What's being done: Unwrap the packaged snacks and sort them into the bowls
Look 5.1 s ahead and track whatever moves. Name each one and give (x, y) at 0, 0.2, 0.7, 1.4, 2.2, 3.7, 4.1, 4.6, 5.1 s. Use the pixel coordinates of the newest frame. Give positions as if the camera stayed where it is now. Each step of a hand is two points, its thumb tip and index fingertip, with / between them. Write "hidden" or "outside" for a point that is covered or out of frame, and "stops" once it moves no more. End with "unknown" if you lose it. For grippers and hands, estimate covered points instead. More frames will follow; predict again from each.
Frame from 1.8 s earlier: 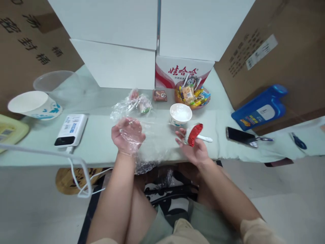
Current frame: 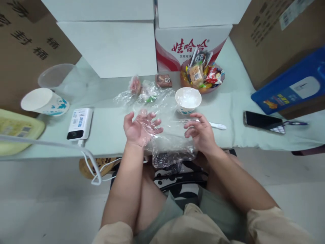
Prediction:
clear plastic wrap sheet: (170, 132) (177, 139) (168, 151) (178, 129) (176, 132) (188, 152) (180, 143) (184, 134) (181, 141)
left hand: (135, 109)/(146, 117) (159, 116)/(156, 122) (164, 122)/(158, 131) (157, 113)/(154, 116) (159, 130)/(157, 120) (175, 136)/(173, 126) (165, 117)/(169, 119) (163, 111)/(173, 119) (177, 128)/(174, 123)
right hand: (192, 122)/(187, 117) (207, 119)/(196, 114) (191, 125)/(193, 127) (203, 120)/(211, 108) (198, 133)/(205, 113) (213, 151)/(212, 139) (185, 144)/(188, 143) (189, 126)/(193, 125) (187, 127)/(187, 127)

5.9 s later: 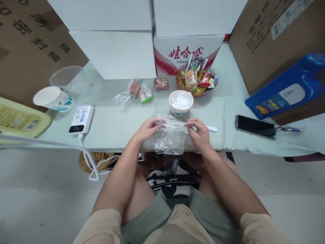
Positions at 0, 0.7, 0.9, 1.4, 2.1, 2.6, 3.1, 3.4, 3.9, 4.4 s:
clear plastic wrap sheet: (170, 134) (169, 135) (173, 131) (172, 128) (173, 126) (176, 125) (183, 117) (176, 104) hidden hidden
left hand: (165, 127)/(165, 124) (161, 127)/(159, 115) (161, 123)/(163, 115) (169, 123)/(163, 118) (165, 129)/(162, 117) (175, 131)/(171, 118) (167, 123)/(169, 114) (161, 117)/(162, 114) (156, 115)/(158, 114) (140, 106)/(142, 111)
right hand: (188, 127)/(184, 124) (178, 131)/(181, 118) (182, 127)/(187, 115) (180, 128)/(183, 127) (181, 128)/(186, 117) (178, 131)/(181, 131) (181, 119)/(187, 119) (177, 108)/(176, 108) (177, 109)/(176, 112) (138, 102)/(131, 88)

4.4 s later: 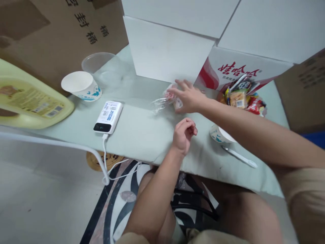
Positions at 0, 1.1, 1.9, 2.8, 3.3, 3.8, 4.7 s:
pink snack packet: (171, 93) (214, 141) (206, 158) (197, 130) (199, 135) (192, 134) (205, 148)
clear plastic wrap sheet: (164, 101) (220, 144) (211, 162) (201, 134) (205, 138) (197, 137) (212, 152)
white utility knife: (240, 157) (240, 157) (240, 157) (237, 156) (214, 147) (226, 152) (233, 157)
left hand: (195, 124)/(193, 129) (233, 155)/(219, 132) (217, 167)/(214, 139) (207, 143)/(196, 124) (212, 151)/(204, 130) (201, 135)/(192, 123) (204, 147)/(203, 145)
right hand: (177, 111)/(173, 94) (232, 155)/(228, 154) (223, 165)/(218, 146) (243, 161)/(238, 156) (220, 159)/(211, 156) (231, 158)/(226, 152) (230, 154)/(230, 154)

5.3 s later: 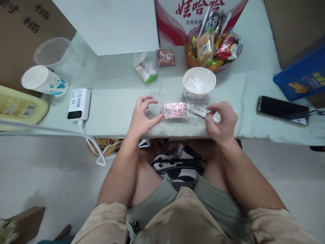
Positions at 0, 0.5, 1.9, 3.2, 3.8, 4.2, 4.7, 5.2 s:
pink snack packet: (175, 110) (171, 110) (175, 114) (212, 55) (218, 56) stops
clear plastic wrap sheet: (179, 111) (171, 110) (162, 122) (166, 117) (160, 118) (169, 119) (169, 116) (168, 110)
left hand: (158, 109)/(154, 105) (154, 106)/(149, 99) (155, 95)/(155, 102) (144, 91)/(144, 96) (147, 103)/(141, 100) (160, 139)/(167, 127) (139, 107)/(137, 110) (137, 99)/(135, 104)
right hand: (206, 113)/(204, 111) (191, 113)/(194, 91) (175, 122)/(172, 105) (208, 63)/(209, 56) (182, 134)/(176, 123) (190, 130)/(185, 130) (204, 122)/(204, 123) (201, 115)/(203, 107)

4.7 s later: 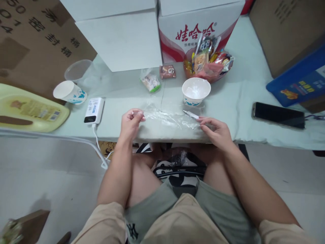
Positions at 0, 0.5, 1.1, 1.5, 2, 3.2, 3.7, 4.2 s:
clear plastic wrap sheet: (169, 119) (168, 114) (170, 117) (169, 117) (170, 135) (166, 123) (167, 119) (167, 118)
left hand: (144, 112)/(142, 114) (142, 105)/(140, 110) (145, 112)/(142, 106) (148, 112)/(145, 102) (154, 114)/(150, 101) (160, 109)/(158, 108) (160, 113)/(156, 103) (161, 115)/(156, 101)
right hand: (199, 125)/(200, 126) (196, 118)/(199, 112) (199, 115)/(201, 108) (196, 121)/(192, 109) (172, 124)/(171, 111) (178, 122)/(173, 119) unknown

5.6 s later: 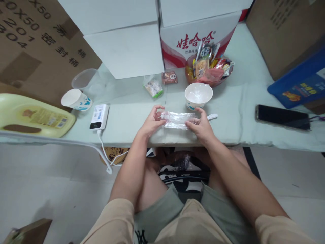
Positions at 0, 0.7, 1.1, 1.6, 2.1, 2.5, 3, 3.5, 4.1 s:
clear plastic wrap sheet: (176, 120) (171, 109) (200, 91) hidden hidden hidden hidden hidden hidden
white utility knife: (210, 117) (210, 117) (210, 117) (210, 117) (210, 117) (210, 117) (210, 117) (194, 120) (201, 114)
wrapped green and white snack: (153, 87) (153, 87) (153, 87) (153, 87) (153, 87) (153, 87) (158, 92) (178, 115) (179, 114)
left hand: (167, 121)/(162, 110) (170, 107)/(167, 109) (195, 90)/(197, 87) (191, 103)/(192, 100) (190, 101)/(192, 99) (160, 77)/(149, 66) (161, 86)/(158, 89) (178, 114)/(176, 113) (179, 120)/(177, 114)
right hand: (185, 121)/(191, 110) (193, 117)/(188, 119) (205, 111)/(200, 114) (208, 108)/(202, 112) (205, 109)/(198, 113) (205, 108)/(198, 113) (199, 108)/(193, 113) (205, 122)/(198, 113) (203, 118)/(200, 120)

